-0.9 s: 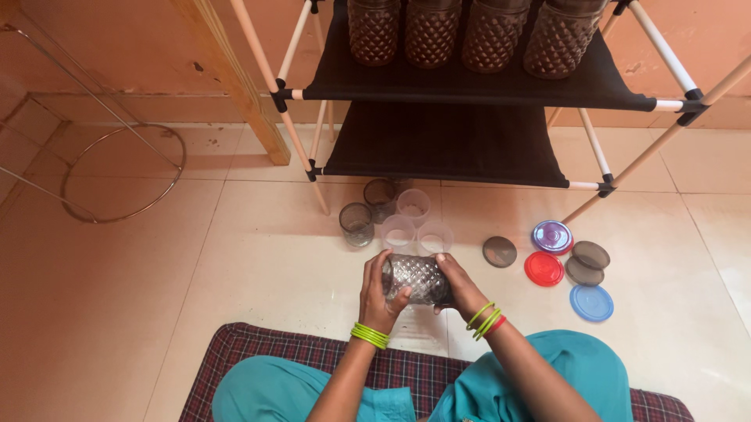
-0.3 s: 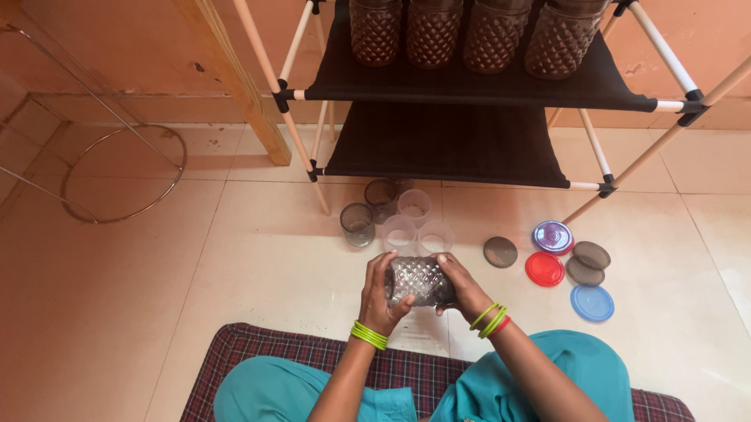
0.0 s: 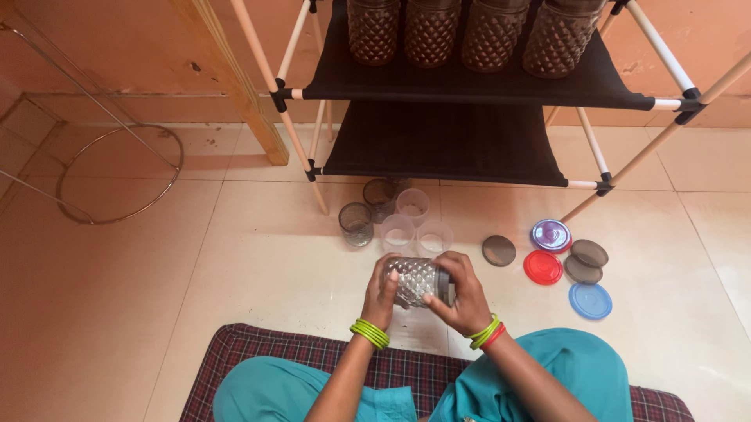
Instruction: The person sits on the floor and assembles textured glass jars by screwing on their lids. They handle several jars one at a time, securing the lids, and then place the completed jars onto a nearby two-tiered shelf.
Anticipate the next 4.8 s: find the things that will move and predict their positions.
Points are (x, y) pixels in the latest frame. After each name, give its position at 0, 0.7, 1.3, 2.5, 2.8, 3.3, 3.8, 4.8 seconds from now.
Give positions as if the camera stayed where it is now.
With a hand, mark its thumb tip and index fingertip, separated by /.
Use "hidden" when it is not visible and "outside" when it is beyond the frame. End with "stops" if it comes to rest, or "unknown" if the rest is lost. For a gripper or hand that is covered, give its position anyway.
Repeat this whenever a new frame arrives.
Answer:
textured smoky glass jar: (415, 282) (419, 287) (423, 281) (431, 288) (424, 286) (426, 287) stops
dark brown jar lid: (446, 284) (451, 291) (455, 274) (461, 295) stops
left hand: (395, 272)/(398, 254) (418, 294)/(398, 256) (427, 300)/(404, 262) (427, 315)/(416, 260) (419, 295)/(405, 256) (425, 302)/(410, 258) (426, 303)/(412, 258) (430, 312)/(415, 261)
right hand: (426, 293)/(438, 260) (441, 270)/(432, 267) (445, 268)/(450, 250) (461, 281)/(451, 272) (442, 304)/(455, 270) (449, 294)/(455, 268) (456, 287)/(455, 270) (460, 280)/(453, 271)

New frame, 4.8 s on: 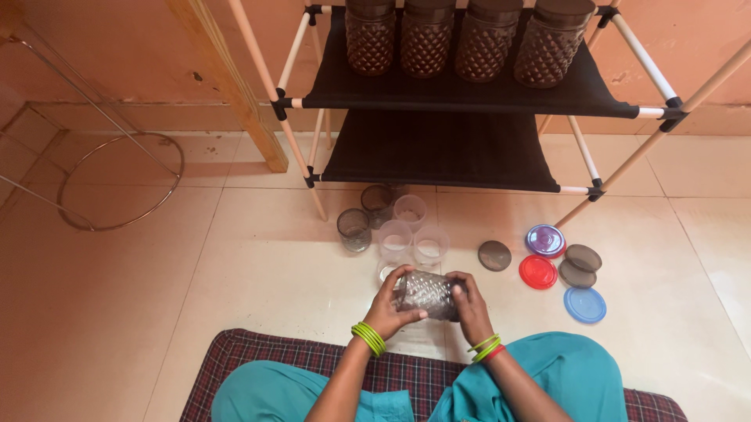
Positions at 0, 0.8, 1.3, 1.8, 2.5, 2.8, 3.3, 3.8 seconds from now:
dark brown jar lid: (454, 299) (458, 294) (461, 294) (459, 294) (457, 297) (461, 297) (454, 300) (448, 260)
left hand: (427, 317)/(412, 267) (418, 300)/(407, 263) (422, 302)/(409, 262) (424, 306)/(409, 261) (428, 320)/(414, 269) (426, 315)/(414, 267) (428, 329)/(420, 277) (424, 291)/(421, 271)

